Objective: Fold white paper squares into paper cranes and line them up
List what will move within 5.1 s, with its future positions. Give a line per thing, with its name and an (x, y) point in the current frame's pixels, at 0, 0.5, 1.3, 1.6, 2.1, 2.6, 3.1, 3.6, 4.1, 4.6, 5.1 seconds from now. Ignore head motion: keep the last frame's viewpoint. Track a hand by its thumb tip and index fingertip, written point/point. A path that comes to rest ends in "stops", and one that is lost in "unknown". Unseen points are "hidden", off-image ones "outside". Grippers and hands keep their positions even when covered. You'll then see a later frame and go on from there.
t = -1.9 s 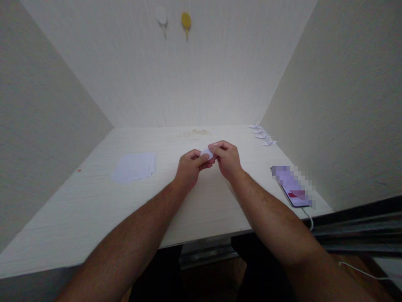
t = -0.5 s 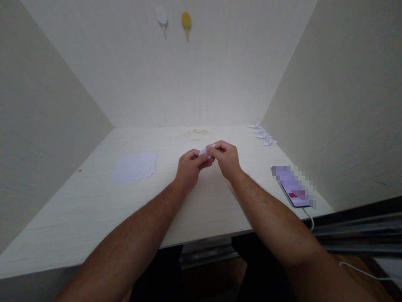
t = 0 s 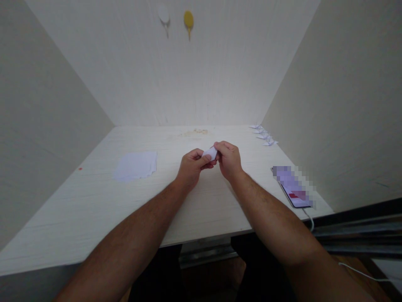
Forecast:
partly folded white paper crane: (210, 154) (208, 156) (211, 154) (208, 154) (210, 154) (209, 162) (210, 160) (203, 155) (205, 155) (201, 152) (202, 152)
left hand: (214, 155)/(207, 159) (211, 152)/(207, 156) (210, 154)/(205, 157) (210, 154)/(203, 155) (211, 156)/(206, 151) (212, 161)/(207, 154) (212, 159)/(209, 147) (205, 154)/(197, 151) (203, 152)/(204, 152) (199, 149)/(201, 149) (201, 150)/(201, 150)
right hand: (213, 143)/(215, 152) (208, 145)/(213, 152) (213, 139)/(214, 151) (210, 142)/(216, 153) (212, 144)/(217, 153) (207, 151)/(213, 156) (211, 146)/(215, 153) (202, 156)/(205, 152) (206, 153)/(208, 152) (202, 157)/(204, 150) (202, 157)/(204, 150)

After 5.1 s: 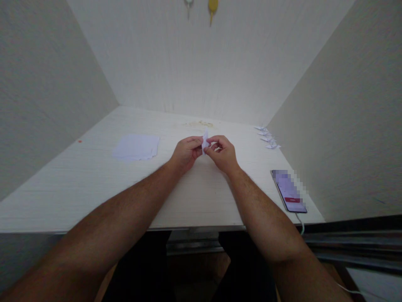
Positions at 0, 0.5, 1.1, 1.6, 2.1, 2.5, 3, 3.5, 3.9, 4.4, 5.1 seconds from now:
left hand: (204, 141)/(205, 141) (205, 141)/(204, 141) (205, 141)/(205, 140) (206, 141)/(202, 136) (205, 140)/(200, 131) (205, 139)/(202, 132) (206, 139)/(203, 135) (206, 140)/(203, 131) (210, 146)/(207, 140) stops
right hand: (205, 148)/(207, 142) (208, 147)/(210, 144) (212, 148)/(209, 145) (210, 148)/(208, 146) (206, 149)/(208, 146) (204, 151)/(207, 149) (203, 151)/(206, 151) (206, 150)/(207, 151) (205, 148)/(207, 151) (208, 149)/(209, 151) (213, 145)/(213, 146)

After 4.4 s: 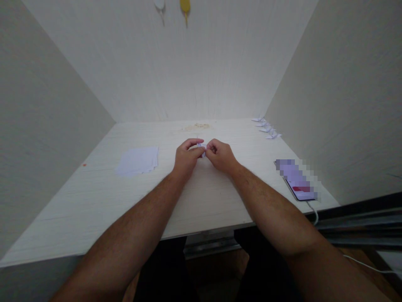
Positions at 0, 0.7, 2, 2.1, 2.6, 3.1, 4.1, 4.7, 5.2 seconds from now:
partly folded white paper crane: (203, 149) (206, 148) (211, 148) (211, 147) (208, 148) (206, 148) (204, 148) stops
left hand: (206, 149)/(203, 142) (207, 148)/(205, 141) (212, 150)/(210, 140) (214, 152)/(211, 139) (211, 158)/(211, 138) (207, 153)/(208, 138) (205, 150)/(209, 145) (202, 152)/(205, 146) (203, 152)/(203, 144)

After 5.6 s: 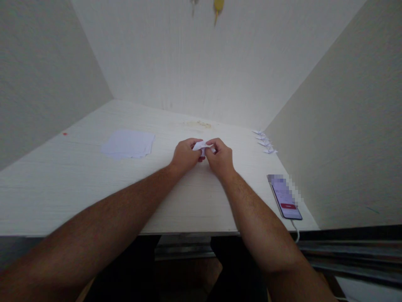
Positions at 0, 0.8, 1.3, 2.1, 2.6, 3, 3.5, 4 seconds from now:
left hand: (202, 151)/(204, 142) (206, 149)/(205, 135) (205, 147)/(207, 137) (202, 153)/(212, 149) (203, 152)/(212, 146) (205, 151)/(209, 149) (203, 151)/(208, 151) (205, 151)/(206, 157)

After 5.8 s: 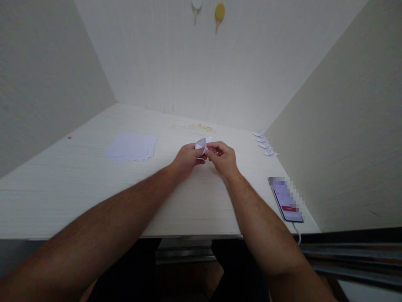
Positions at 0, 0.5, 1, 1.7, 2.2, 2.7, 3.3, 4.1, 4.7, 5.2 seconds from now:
left hand: (210, 149)/(209, 151) (208, 149)/(205, 146) (207, 147)/(203, 149) (207, 147)/(205, 150) (211, 155)/(209, 149) (212, 148)/(208, 142) (208, 153)/(209, 147) (211, 156)/(211, 149) (211, 157)/(213, 150) (211, 154)/(212, 146)
right hand: (205, 151)/(205, 147) (206, 150)/(206, 148) (204, 151)/(207, 149) (205, 151)/(209, 151) (207, 147)/(208, 151) (213, 144)/(214, 148) (208, 146)/(208, 149) (213, 144)/(211, 147) (218, 143)/(215, 147) (214, 143)/(214, 146)

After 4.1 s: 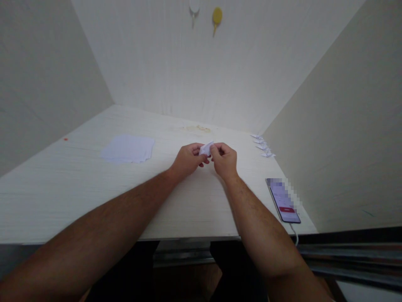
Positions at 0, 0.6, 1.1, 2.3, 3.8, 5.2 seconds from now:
left hand: (209, 158)/(210, 151) (210, 159)/(212, 152) (209, 156)/(210, 148) (206, 149)/(209, 151) (211, 149)/(214, 144) (213, 154)/(215, 150)

